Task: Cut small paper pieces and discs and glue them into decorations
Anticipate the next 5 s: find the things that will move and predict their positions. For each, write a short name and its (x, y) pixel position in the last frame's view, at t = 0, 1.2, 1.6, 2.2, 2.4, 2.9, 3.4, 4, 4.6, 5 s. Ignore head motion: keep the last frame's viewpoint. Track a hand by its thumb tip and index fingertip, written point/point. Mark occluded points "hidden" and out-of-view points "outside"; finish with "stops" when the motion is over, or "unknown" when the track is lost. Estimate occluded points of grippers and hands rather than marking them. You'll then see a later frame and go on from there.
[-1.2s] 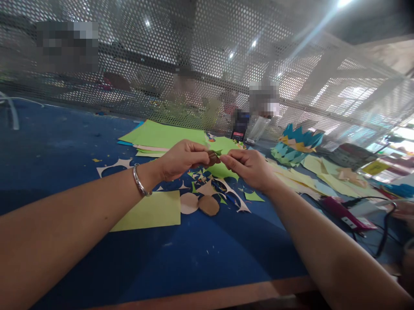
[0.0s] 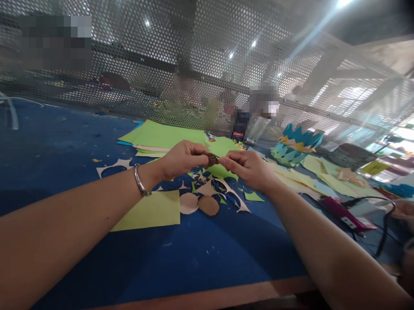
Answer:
green paper disc: (217, 157) (217, 156) (216, 157) (220, 150) (223, 147) (214, 166) (190, 185) stops
small brown cardboard disc: (212, 159) (212, 158) (212, 161) (211, 166) (201, 185) (194, 187) (187, 176) (185, 176) stops
pale pink paper disc: (188, 203) (188, 203) (188, 203) (188, 203) (188, 203) (188, 203) (188, 203) (200, 219) (203, 222) (202, 219)
left hand: (212, 163)/(211, 168) (210, 162)/(212, 167) (213, 166)/(215, 171) (210, 172)/(215, 176) (197, 189)/(204, 194) (191, 190)/(196, 182) (186, 181)/(189, 174) (194, 204)/(198, 198) (206, 213)/(207, 210) (202, 208)/(203, 209)
right hand: (218, 160)/(236, 172) (219, 159)/(233, 172) (218, 161)/(232, 173) (223, 153)/(234, 169) (225, 150)/(234, 166) (214, 168)/(233, 177) (216, 186)/(230, 190) (216, 186)/(228, 190) (215, 185)/(227, 188) (216, 183)/(228, 187)

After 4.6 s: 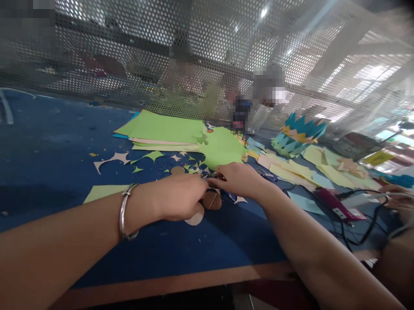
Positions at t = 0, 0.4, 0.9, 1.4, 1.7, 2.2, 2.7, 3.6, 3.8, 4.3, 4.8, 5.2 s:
pale pink paper disc: (195, 216) (194, 213) (193, 172) (192, 171) (196, 172) (200, 171) (200, 171) (198, 174) (199, 174) (199, 174) (201, 172) (199, 169)
left hand: (198, 208)/(200, 205) (195, 203)/(196, 203) (198, 167)/(194, 169) (202, 166)/(192, 168) (202, 165)/(201, 176) (206, 172)/(204, 175) (203, 176)/(200, 180) (205, 180)/(199, 187) (205, 180)/(200, 184) (201, 180)/(195, 186) (204, 178)/(195, 183) (205, 172)/(193, 178)
right hand: (209, 179)/(222, 182) (210, 177)/(223, 181) (217, 174)/(231, 179) (203, 177)/(200, 178) (205, 171)/(207, 175) (204, 172)/(209, 176) (207, 173)/(208, 178) (200, 177)/(209, 183) (203, 177)/(209, 182) (200, 178)/(209, 184) (212, 182)/(215, 184) (212, 175)/(210, 176)

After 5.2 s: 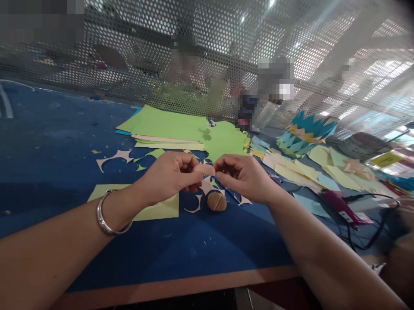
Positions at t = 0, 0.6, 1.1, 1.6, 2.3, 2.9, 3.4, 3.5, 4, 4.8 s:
left hand: (212, 174)/(200, 180) (211, 175)/(204, 183) (212, 176)/(203, 183) (209, 160)/(202, 165) (211, 164)/(205, 166) (215, 171)/(214, 176) (213, 168)/(216, 172) (212, 167)/(216, 171) (212, 172)/(216, 181) (201, 173)/(208, 177)
right hand: (219, 177)/(216, 177) (217, 174)/(217, 179) (214, 175)/(218, 181) (210, 171)/(219, 180) (214, 170)/(212, 173) (213, 172)/(215, 175) stops

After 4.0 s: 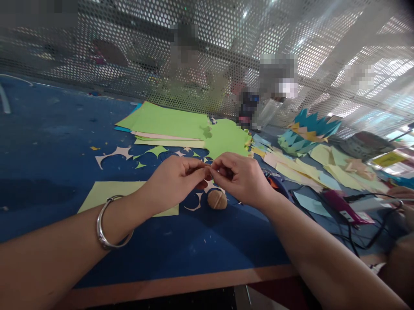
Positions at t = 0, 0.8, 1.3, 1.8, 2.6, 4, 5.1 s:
pale pink paper disc: (209, 171) (208, 168) (208, 168) (209, 168) (207, 169) (212, 168) (198, 201)
left hand: (213, 170)/(216, 180) (201, 171)/(209, 175) (207, 169)/(207, 167) (211, 172)/(205, 172) (208, 173)/(200, 174) (210, 163)/(209, 166) (189, 179)/(193, 175)
right hand: (214, 171)/(215, 175) (214, 172)/(213, 169) (212, 172)/(213, 174) (208, 169)/(214, 169) (208, 171)/(212, 172) (209, 174)/(219, 179) (199, 209)/(217, 209)

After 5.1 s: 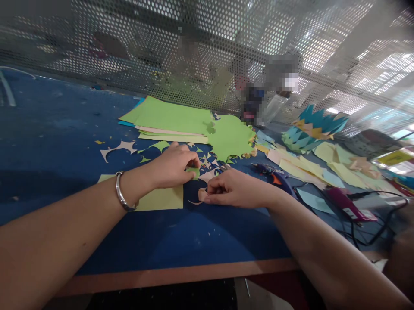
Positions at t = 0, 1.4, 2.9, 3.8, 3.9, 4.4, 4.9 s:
green paper disc: (193, 172) (207, 160) (212, 158) (212, 161) (212, 162) (214, 165) (214, 168)
left hand: (193, 173)/(197, 170) (210, 160)/(208, 159) (215, 162)/(211, 170) (211, 167)/(207, 171) (211, 169)/(208, 172) (207, 168)/(206, 164) (210, 173)/(211, 170)
right hand: (203, 202)/(221, 203) (215, 166)/(213, 169) (217, 163)/(217, 164) (218, 168)/(221, 170) (218, 169)/(221, 171) (219, 173)/(223, 175) (221, 175)/(222, 177)

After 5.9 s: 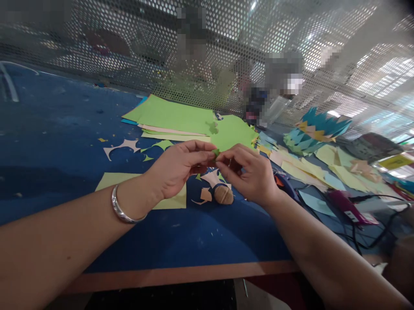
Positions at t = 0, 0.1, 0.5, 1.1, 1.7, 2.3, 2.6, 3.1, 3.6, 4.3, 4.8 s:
green paper disc: (217, 153) (217, 154) (219, 157) (219, 157) (219, 157) (217, 159) (216, 161) (219, 162) (221, 163) (220, 162) (219, 160)
pale pink paper disc: (206, 195) (206, 195) (206, 195) (206, 195) (206, 195) (206, 195) (206, 195) (206, 195) (206, 195) (206, 198) (209, 165)
left hand: (219, 154)/(213, 151) (219, 152)/(215, 151) (225, 162)/(220, 154) (226, 164)/(220, 157) (228, 165)/(219, 159) (225, 168)/(218, 161) (226, 167)/(220, 169) (231, 168)/(222, 175) (233, 168)/(223, 179) (207, 200)/(206, 199) (216, 162)/(211, 158)
right hand: (220, 164)/(218, 166) (220, 162)/(220, 166) (223, 162)/(223, 163) (222, 161)/(223, 162) (221, 161)/(222, 159) (221, 164)/(222, 164) (222, 164)/(222, 165) (221, 166)/(225, 167) stops

